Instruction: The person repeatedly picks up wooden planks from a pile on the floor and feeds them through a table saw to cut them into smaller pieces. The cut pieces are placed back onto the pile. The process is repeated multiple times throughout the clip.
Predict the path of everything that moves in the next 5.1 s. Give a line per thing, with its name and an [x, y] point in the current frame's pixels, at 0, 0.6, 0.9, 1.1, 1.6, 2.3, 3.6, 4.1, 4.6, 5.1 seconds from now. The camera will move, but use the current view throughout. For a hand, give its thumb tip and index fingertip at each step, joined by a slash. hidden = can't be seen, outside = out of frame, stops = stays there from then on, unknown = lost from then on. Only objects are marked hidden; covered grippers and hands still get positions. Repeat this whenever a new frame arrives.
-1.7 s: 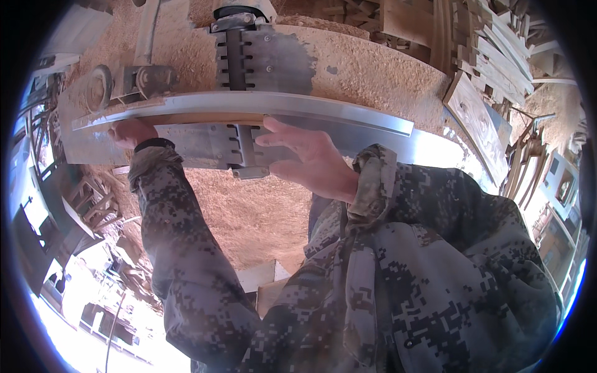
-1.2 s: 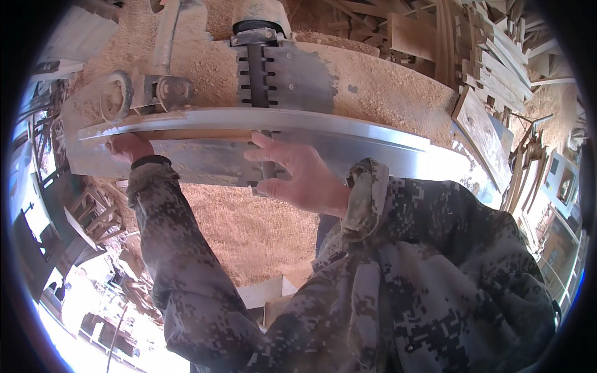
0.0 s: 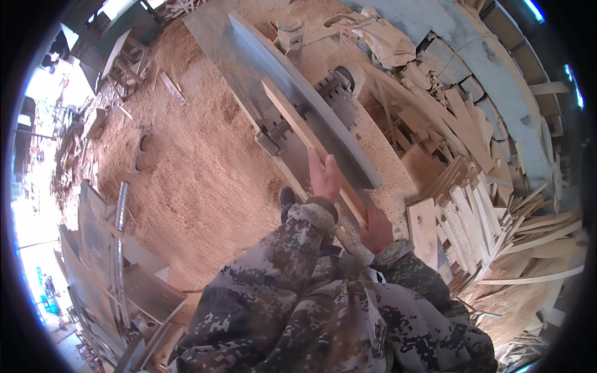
pale wooden plank: [312, 145] [330, 155] [303, 117] [280, 87] [257, 59] [344, 167] [255, 56] [279, 82] [354, 173] [338, 153]
left hand: [330, 159]/[318, 146] [336, 147]/[312, 132] [301, 102]/[279, 91] [277, 71]/[263, 64] [250, 36]/[245, 37] [347, 158]/[323, 142] [252, 41]/[246, 41] [271, 66]/[267, 63] [356, 166]/[338, 153] [332, 138]/[315, 127]
right hand: [362, 225]/[366, 211] [372, 238]/[374, 223] [342, 191]/[337, 164] [315, 148]/[308, 122] [282, 97]/[273, 73] [376, 244]/[374, 225] [283, 106]/[276, 78] [316, 145]/[310, 121] [398, 246]/[394, 236] [383, 222]/[377, 209]

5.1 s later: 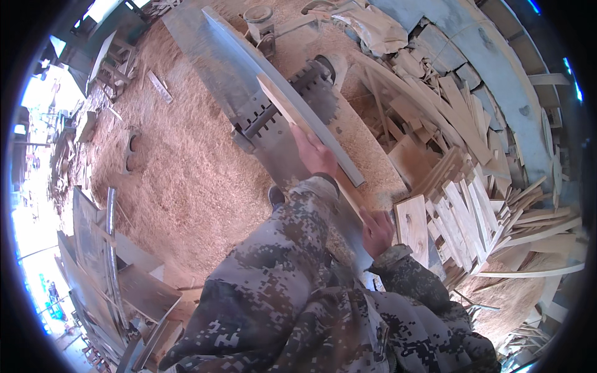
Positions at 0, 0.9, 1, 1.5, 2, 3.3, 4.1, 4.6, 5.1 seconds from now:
pale wooden plank: [316, 149] [311, 142] [310, 137] [284, 106] [252, 72] [283, 126] [329, 162] [319, 151] [313, 140]
left hand: [309, 133]/[291, 122] [294, 116]/[278, 106] [289, 111]/[274, 102] [264, 82]/[252, 77] [234, 51]/[227, 50] [299, 134]/[270, 114] [327, 156]/[307, 141] [318, 142]/[299, 129] [304, 127]/[286, 116]
right hand: [368, 222]/[360, 209] [377, 235]/[373, 225] [373, 232]/[370, 220] [347, 206]/[346, 191] [305, 154]/[307, 138] [336, 213]/[339, 194] [374, 234]/[378, 221] [368, 225]/[372, 211] [363, 214]/[368, 195]

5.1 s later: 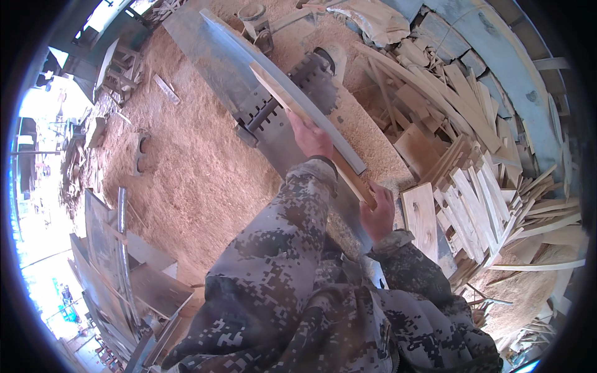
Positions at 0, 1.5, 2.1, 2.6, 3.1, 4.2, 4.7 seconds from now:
pale wooden plank: [314, 131] [303, 122] [289, 103] [282, 100] [260, 84] [232, 63] [231, 104]
left hand: [305, 119]/[287, 108] [289, 103]/[273, 95] [270, 88]/[257, 82] [254, 74]/[254, 67] [234, 73]/[228, 72] [221, 55]/[213, 50] [216, 113]/[218, 91]
right hand: [368, 204]/[373, 184] [373, 223]/[370, 207] [347, 205]/[346, 188] [317, 184]/[320, 170] [291, 155]/[292, 145] [246, 114]/[252, 102] [267, 154]/[268, 137]

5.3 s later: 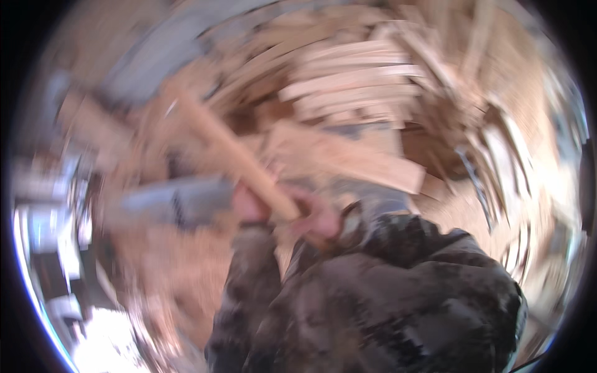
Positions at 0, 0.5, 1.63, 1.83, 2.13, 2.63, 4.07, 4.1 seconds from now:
pale wooden plank: [238, 157] [495, 108] hidden hidden hidden hidden hidden hidden
wooden plank with knots: [345, 157] [345, 157] [323, 170] [301, 183] [274, 182] [182, 172] [170, 199] [168, 199]
left hand: [252, 177]/[259, 165] [257, 173]/[251, 166] [310, 189]/[304, 182] [299, 179]/[304, 168] [290, 194]/[287, 180] [212, 204]/[206, 196] [183, 191]/[167, 199] [179, 191]/[164, 199]
right hand: [286, 231]/[275, 184] [461, 121]/[475, 116] [400, 200]/[396, 189] [401, 214]/[392, 210] [387, 216]/[373, 205] [299, 175]/[279, 164] [227, 200]/[204, 194] [221, 200]/[199, 194]

